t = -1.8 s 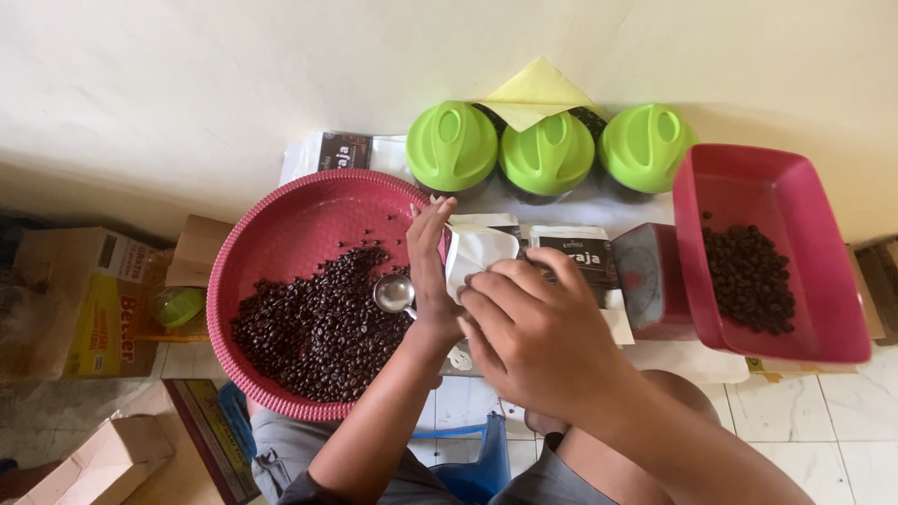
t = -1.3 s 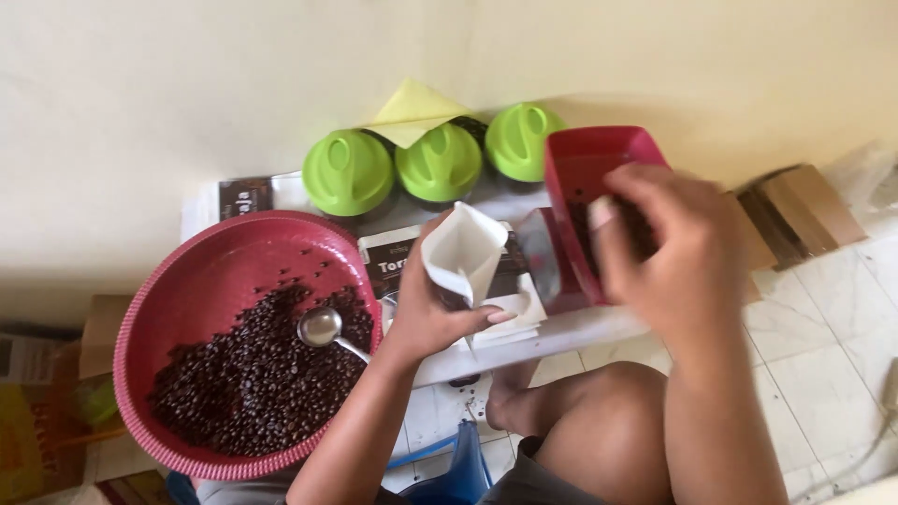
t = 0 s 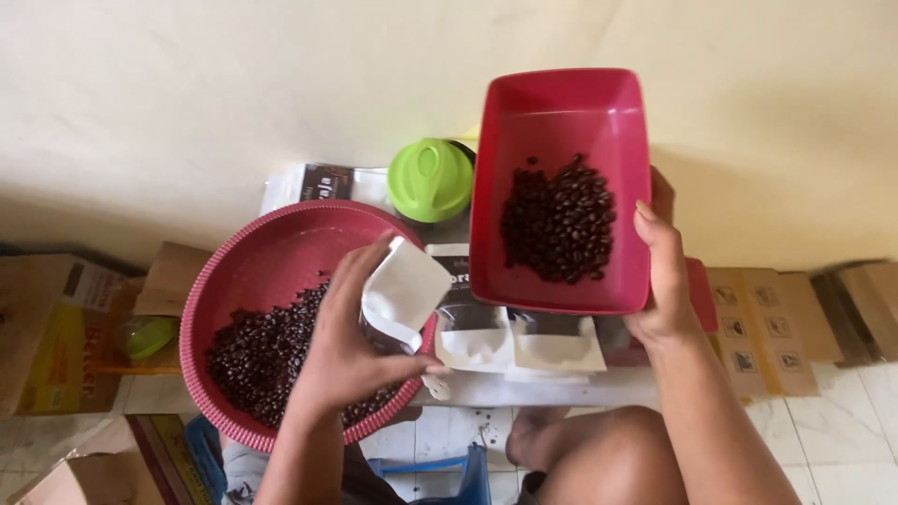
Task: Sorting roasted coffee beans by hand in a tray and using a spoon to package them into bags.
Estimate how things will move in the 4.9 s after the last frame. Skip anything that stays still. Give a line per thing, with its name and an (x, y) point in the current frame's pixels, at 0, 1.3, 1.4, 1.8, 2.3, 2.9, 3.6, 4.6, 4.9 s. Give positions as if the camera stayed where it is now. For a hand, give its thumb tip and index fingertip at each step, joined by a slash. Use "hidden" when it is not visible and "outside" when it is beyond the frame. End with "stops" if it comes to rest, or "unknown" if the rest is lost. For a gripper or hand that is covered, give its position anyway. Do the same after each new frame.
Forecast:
red rectangular plastic tub: (561, 192) (445, 178) (441, 178) (419, 181) (419, 187) (403, 190) (378, 195) (370, 209) (451, 172)
left hand: (455, 370)/(399, 239) (443, 332)/(371, 248) (443, 333)/(371, 247) (445, 332)/(373, 246) (446, 329)/(373, 243) (447, 332)/(373, 244) (446, 331)/(370, 243) (446, 328)/(366, 239) (450, 325)/(358, 240)
right hand: (641, 203)/(631, 159) (483, 239)/(526, 147) (480, 244)/(522, 152) (458, 262)/(497, 170) (451, 277)/(499, 174) (436, 293)/(481, 191) (419, 329)/(453, 247) (442, 340)/(469, 292) (498, 259)/(555, 190)

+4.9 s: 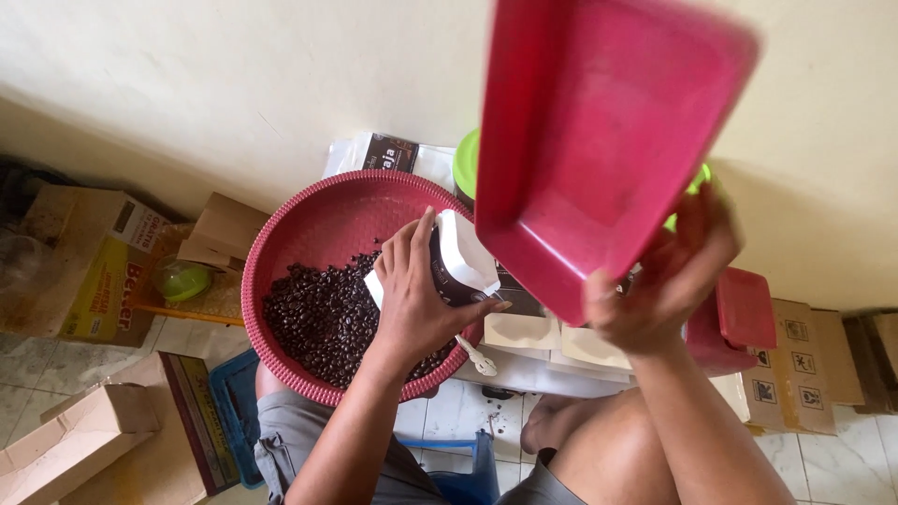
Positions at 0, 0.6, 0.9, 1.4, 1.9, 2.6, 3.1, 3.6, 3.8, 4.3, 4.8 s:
red rectangular plastic tub: (600, 147) (820, 261) (823, 328) (810, 308) (799, 298) (783, 297) stops
Toraja coffee pouch: (456, 262) (483, 254) (533, 259) (546, 261) (541, 245) (519, 217) (501, 257) (510, 264) (511, 268) (514, 284) (522, 281)
left hand: (508, 308)/(432, 211) (530, 304)/(460, 196) (578, 315)/(514, 199) (593, 318)/(533, 199) (598, 301)/(527, 188) (544, 237)/(475, 160) (512, 263)/(498, 257) (514, 258)/(506, 263) (514, 263)/(505, 271) (518, 260)/(512, 249) (519, 252)/(518, 244)
right hand: (610, 243)/(697, 180) outside/(887, 282) outside/(875, 333) (894, 345)/(856, 309) (880, 331)/(841, 311) (517, 283)/(506, 272) (511, 272)/(531, 299) (523, 255)/(547, 297) (528, 258)/(552, 296) (529, 250)/(532, 273) (535, 251)/(535, 273)

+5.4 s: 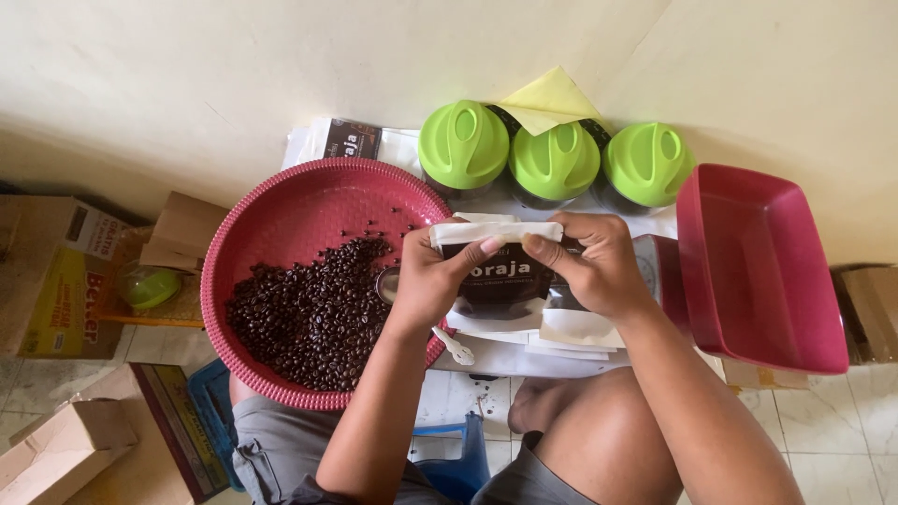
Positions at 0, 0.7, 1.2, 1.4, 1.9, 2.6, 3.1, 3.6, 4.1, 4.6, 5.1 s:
Toraja coffee pouch: (498, 269) (521, 266) (509, 268) (496, 267) (488, 274) (496, 272) (497, 271) (501, 273) (508, 234) (542, 280) (530, 283)
left hand: (506, 243)/(496, 239) (483, 239)/(482, 237) (470, 248)/(468, 251) (459, 245)/(457, 255) (497, 255)/(494, 248) (478, 246)/(480, 238) (482, 236)/(482, 228) (494, 241)/(493, 230) (479, 222)/(462, 198) (504, 291)/(466, 250) (505, 283)/(458, 247)
right hand: (526, 239)/(538, 262) (509, 237)/(517, 253) (543, 239)/(555, 272) (542, 239)/(554, 278) (524, 256)/(544, 292) (542, 239)/(550, 271) (532, 232)/(543, 252) (541, 233)/(554, 257) (524, 238)/(532, 243) (596, 203)/(605, 183) (577, 214)/(576, 203)

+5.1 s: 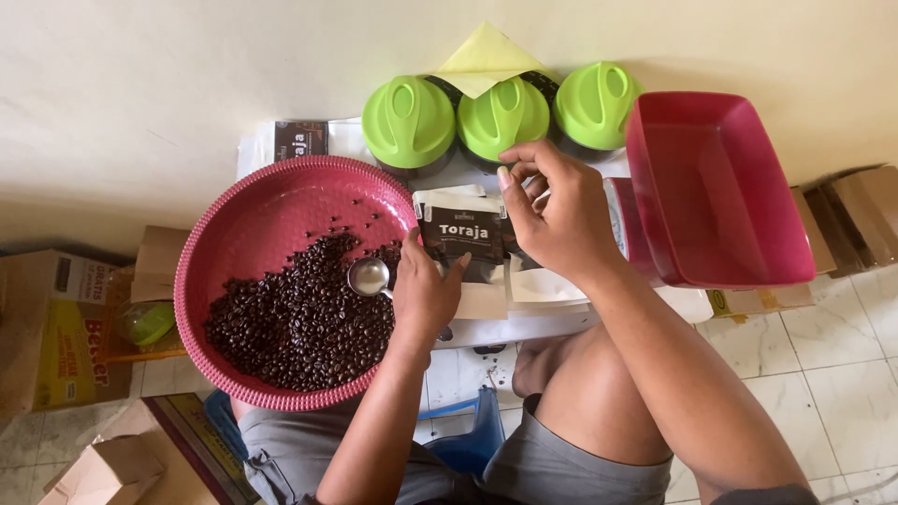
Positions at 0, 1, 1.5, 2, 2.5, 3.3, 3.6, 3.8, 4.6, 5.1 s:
Toraja coffee pouch: (462, 252) (419, 267) stops
metal spoon: (386, 290) (386, 290) (389, 304) (369, 289) (349, 266) (358, 247) (360, 233) (347, 234) (359, 237) (365, 241)
left hand: (469, 257)/(418, 229) (340, 244)/(336, 230) (365, 241)/(363, 216) (338, 267)/(346, 243) (374, 229)/(368, 202) (402, 258)/(398, 233) (377, 259)/(367, 231) (361, 265)/(342, 232) (378, 295)/(375, 261) (413, 306)/(412, 271)
right hand: (502, 173)/(500, 162) (465, 240)/(466, 241) (461, 354)/(426, 322) (429, 326)/(414, 312) (420, 296)/(399, 293) (422, 259)/(414, 259) (424, 243)/(418, 239) (423, 235)/(406, 231) (427, 227)/(412, 220) (429, 226)/(414, 221)

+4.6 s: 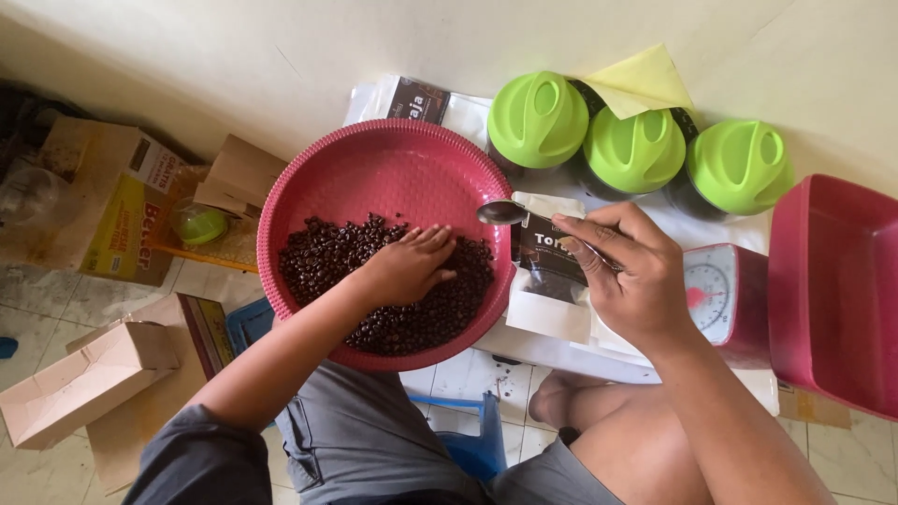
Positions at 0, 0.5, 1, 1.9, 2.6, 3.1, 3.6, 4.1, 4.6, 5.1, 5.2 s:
metal spoon: (544, 224) (549, 230) (552, 229) (546, 231) (550, 233) (555, 231) (563, 230) stops
left hand: (452, 275)/(456, 241) (485, 298)/(491, 262) (485, 278)/(490, 244) (399, 253)/(396, 248) (416, 284)/(426, 262) (441, 314)/(440, 281) (480, 308)/(471, 266) (495, 291)/(503, 253) (409, 273)/(421, 249) (367, 286)/(358, 259) (364, 301)/(368, 280)
right hand: (568, 230)/(554, 218) (571, 230)/(557, 220) (577, 229)/(567, 218) (577, 241)/(562, 219) (572, 231)/(562, 223) (574, 228)/(567, 219) stops

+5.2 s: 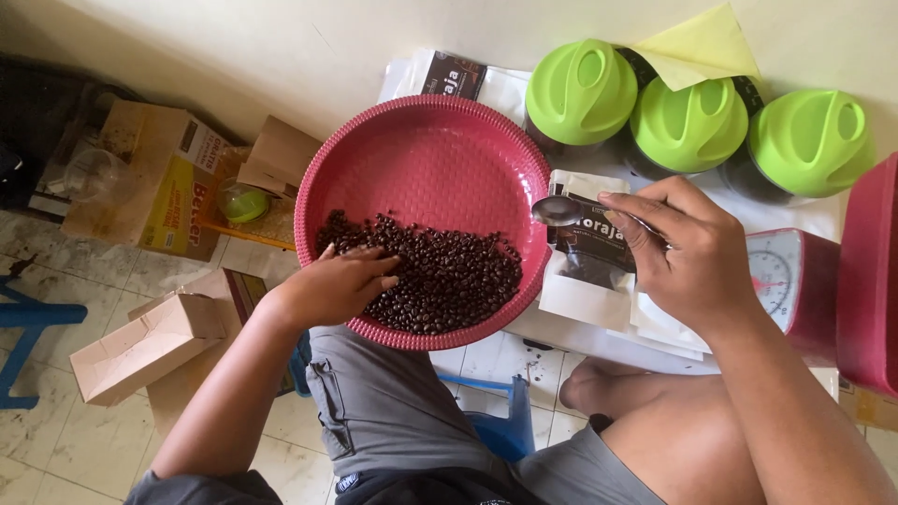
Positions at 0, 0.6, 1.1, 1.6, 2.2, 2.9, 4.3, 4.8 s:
metal spoon: (596, 213) (592, 215) (589, 218) (591, 217) (589, 217) (597, 219) (598, 217) (542, 225)
left hand: (390, 282)/(394, 260) (405, 259)/(399, 234) (438, 256)/(437, 225) (442, 262)/(442, 229) (474, 268)/(474, 236) (504, 280)/(499, 254) (422, 236)/(426, 213) (414, 240)/(411, 234)
right hand: (617, 217)/(606, 198) (611, 219)/(598, 200) (606, 220)/(597, 201) (607, 220)/(598, 201) (603, 210)/(593, 204) (610, 211)/(600, 205) (613, 209)/(605, 201) (554, 220)/(547, 211)

